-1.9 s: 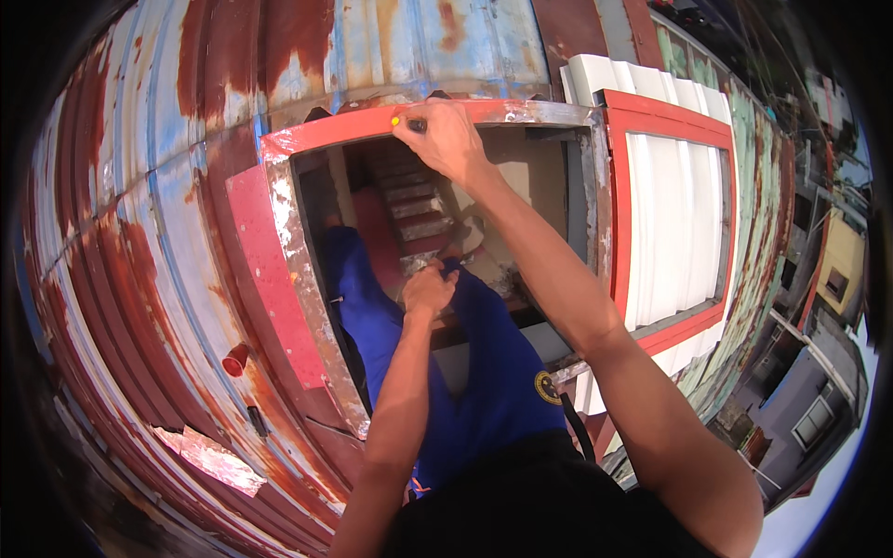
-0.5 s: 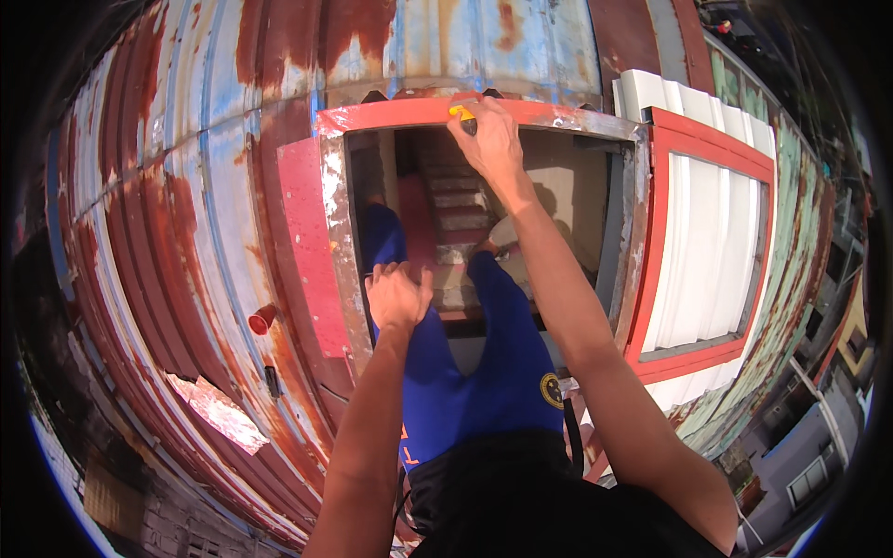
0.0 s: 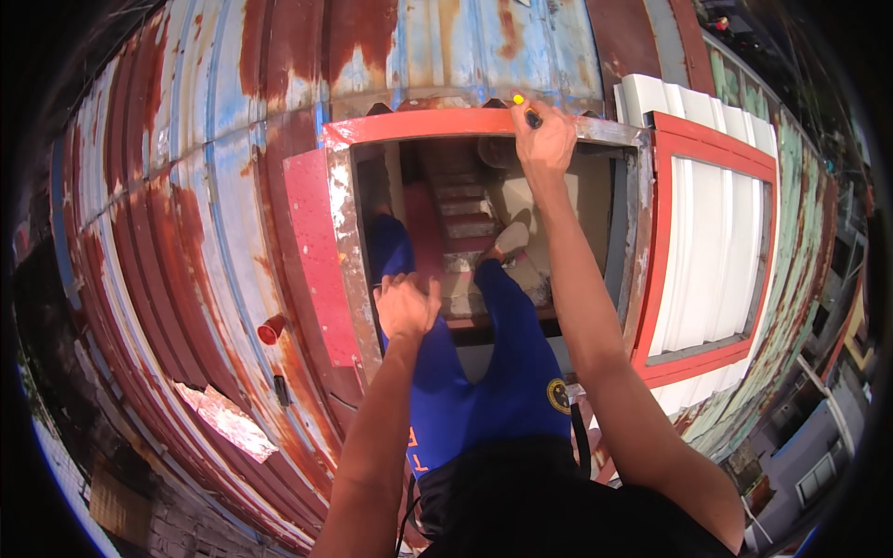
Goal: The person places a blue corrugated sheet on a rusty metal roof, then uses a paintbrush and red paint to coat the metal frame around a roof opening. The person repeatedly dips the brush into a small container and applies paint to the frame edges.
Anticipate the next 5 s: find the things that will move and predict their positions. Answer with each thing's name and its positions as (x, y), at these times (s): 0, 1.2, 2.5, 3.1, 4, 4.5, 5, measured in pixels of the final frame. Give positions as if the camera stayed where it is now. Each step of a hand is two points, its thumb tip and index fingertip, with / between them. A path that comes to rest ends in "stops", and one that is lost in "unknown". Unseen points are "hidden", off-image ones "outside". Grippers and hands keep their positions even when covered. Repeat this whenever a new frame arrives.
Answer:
yellow and black paintbrush: (523, 106) (491, 105) (533, 144) (561, 137) (646, 147) (664, 135) (655, 158)
right hand: (519, 101)/(528, 102) (487, 107)/(492, 105) (537, 143)/(541, 139) (558, 134)/(566, 136) (652, 145)/(654, 143) (663, 142)/(664, 137) (661, 153)/(664, 148)

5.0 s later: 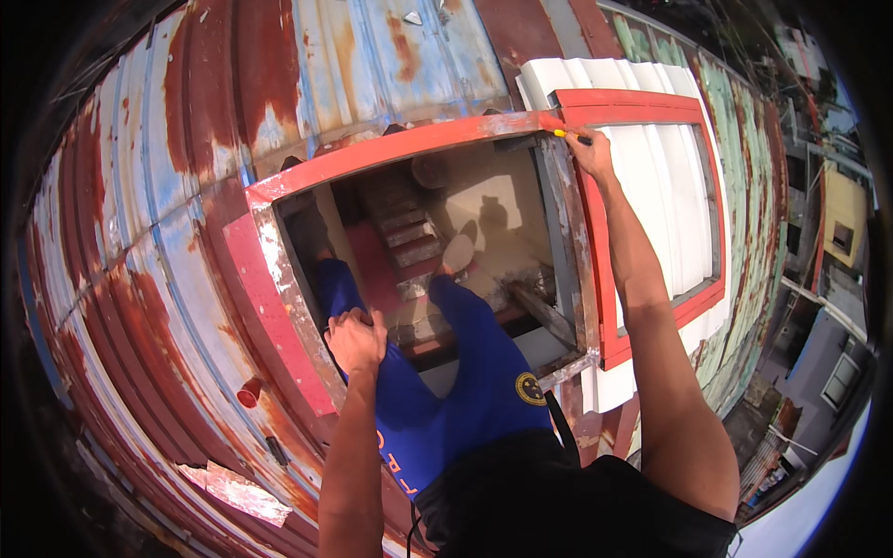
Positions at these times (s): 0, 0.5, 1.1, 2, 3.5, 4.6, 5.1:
yellow and black paintbrush: (562, 134) (571, 109) (567, 110) (562, 138) (516, 131) (558, 114) (489, 122)
right hand: (567, 126)/(570, 121) (565, 98)/(573, 114) (562, 95)/(575, 108) (562, 116)/(573, 127) (512, 120)/(517, 124) (548, 107)/(550, 114) (504, 104)/(494, 114)

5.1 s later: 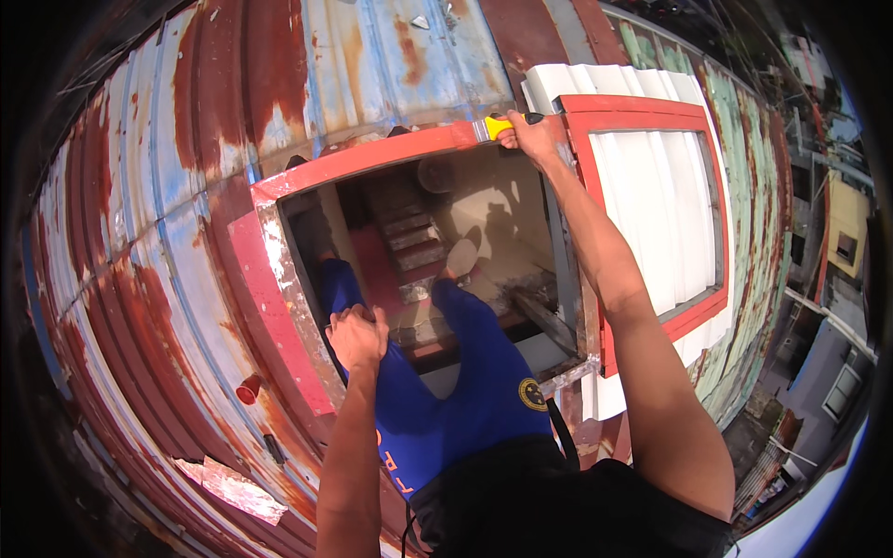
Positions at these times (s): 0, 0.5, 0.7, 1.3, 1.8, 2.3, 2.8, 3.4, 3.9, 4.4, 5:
yellow and black paintbrush: (494, 127) (476, 134) (505, 123) (508, 115) (513, 143) (501, 121) (484, 141) (486, 157) (482, 137) (478, 153) (512, 142)
left hand: (377, 310)/(367, 319) (375, 310)/(365, 319) (377, 310)/(366, 319) (377, 313)/(366, 323) (374, 314)/(365, 325) (375, 312)/(366, 325) (375, 311)/(366, 323) (378, 307)/(368, 319) (389, 299)/(374, 304) stops
right hand: (509, 109)/(499, 118) (476, 128)/(483, 134) (522, 105)/(511, 117) (512, 122)/(515, 116) (517, 143)/(517, 133) (510, 137)/(509, 126) (490, 153)/(487, 141) (487, 164)/(486, 152) (503, 131)/(489, 138) (477, 160)/(478, 152) (520, 140)/(523, 134)

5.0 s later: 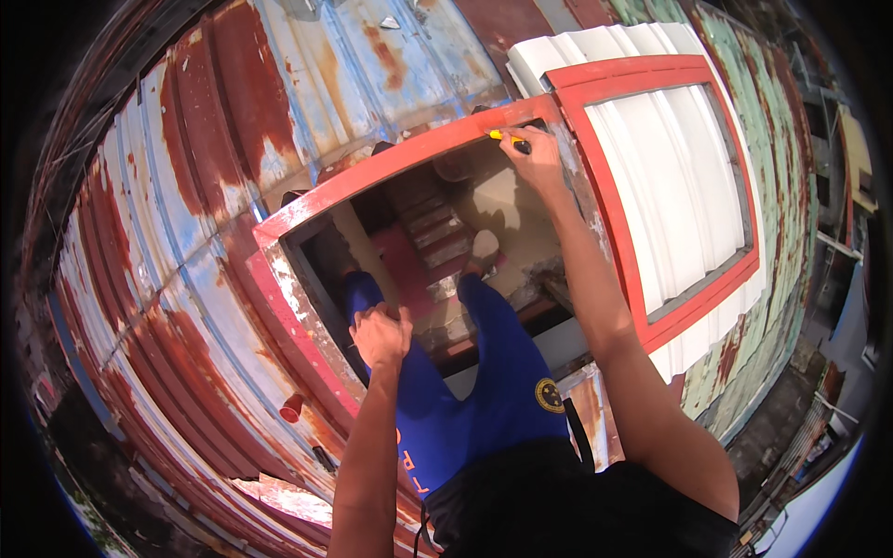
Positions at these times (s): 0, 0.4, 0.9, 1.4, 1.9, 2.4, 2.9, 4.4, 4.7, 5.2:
yellow and black paintbrush: (498, 135) (522, 108) (520, 108) (524, 124) (506, 140) (522, 119) (529, 132) (557, 95) (565, 140) (581, 161)
right hand: (506, 132)/(508, 124) (520, 112)/(523, 106) (521, 110)/(526, 108) (529, 117)/(533, 112) (514, 138)/(517, 131) (527, 122)/(526, 114) (534, 127)/(539, 121) (555, 92)/(562, 91) (571, 129)/(575, 131) (584, 148)/(588, 147)

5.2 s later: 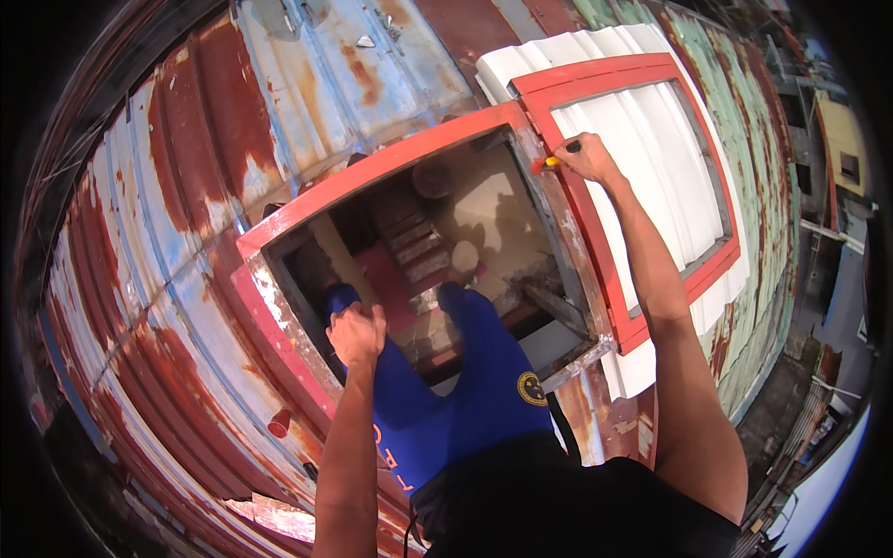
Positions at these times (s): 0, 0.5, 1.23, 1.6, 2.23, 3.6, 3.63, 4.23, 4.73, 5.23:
yellow and black paintbrush: (553, 160) (588, 208) (576, 225) (602, 248) (605, 282) (609, 155) (589, 156) outside (367, 549) (378, 538)
small red paint cup: (279, 424) (279, 424) (279, 424) (279, 424) (279, 424) (277, 426) (274, 429) (316, 504) (355, 512) (353, 520)
left hand: (373, 307)/(363, 315) (354, 300)/(348, 310) (355, 310)/(341, 302) (396, 408)/(380, 386) (327, 470)/(328, 466) (277, 417)/(270, 422) (276, 420)/(268, 424) (331, 487)/(292, 497) (369, 488)/(327, 517) (374, 492)/(328, 524)
right hand: (554, 148)/(559, 147) (577, 187)/(582, 187) (581, 221)/(583, 216) (605, 230)/(607, 238) (620, 277)/(616, 274) (629, 155)/(627, 143) (616, 153)/(610, 140) outside (371, 550)/(362, 547) (389, 539)/(377, 535)

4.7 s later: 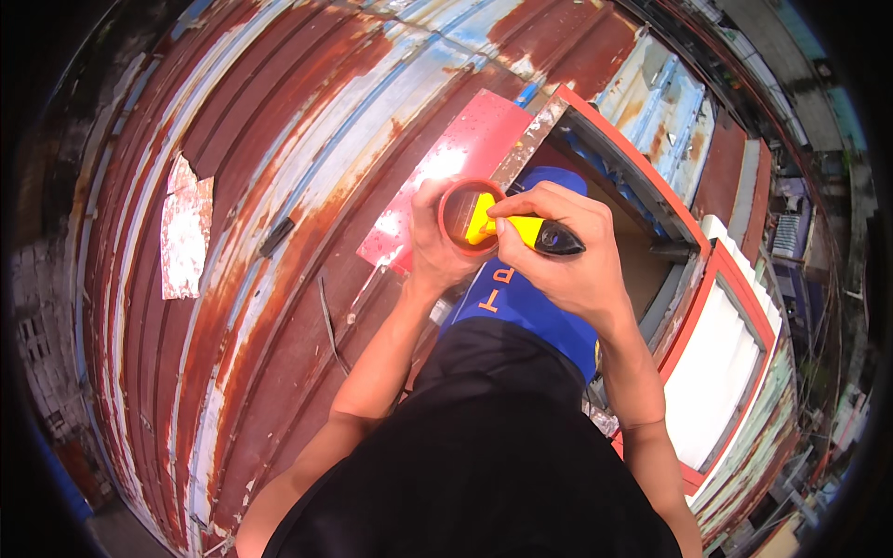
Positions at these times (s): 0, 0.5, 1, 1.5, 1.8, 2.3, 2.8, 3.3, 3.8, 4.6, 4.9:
yellow and black paintbrush: (500, 223) (531, 233) (508, 234) (598, 126) (593, 92) (548, 102) (580, 83) (564, 93) (538, 131) (561, 109) (547, 66)
small red paint cup: (470, 218) (454, 218) (459, 224) (403, 191) (375, 194) (351, 200) (346, 203) (346, 207) (333, 213) (331, 227) (329, 240)
left hand: (504, 230)/(449, 180) (497, 239)/(437, 182) (491, 232)/(447, 183) (437, 195)/(397, 167) (403, 196)/(364, 177) (383, 197)/(348, 184) (372, 199)/(341, 190) (371, 201)/(342, 193) (362, 210)/(328, 201) (356, 218)/(323, 214) (352, 230)/(319, 227)
right hand: (505, 229)/(503, 214) (555, 242)/(545, 227) (540, 238)/(523, 222) (622, 131)/(613, 128) (593, 101)/(594, 97) (556, 100)/(558, 101) (582, 88)/(584, 88) (568, 101)/(568, 94) (544, 121)/(545, 127) (563, 93)/(568, 99) (533, 48)/(549, 55)

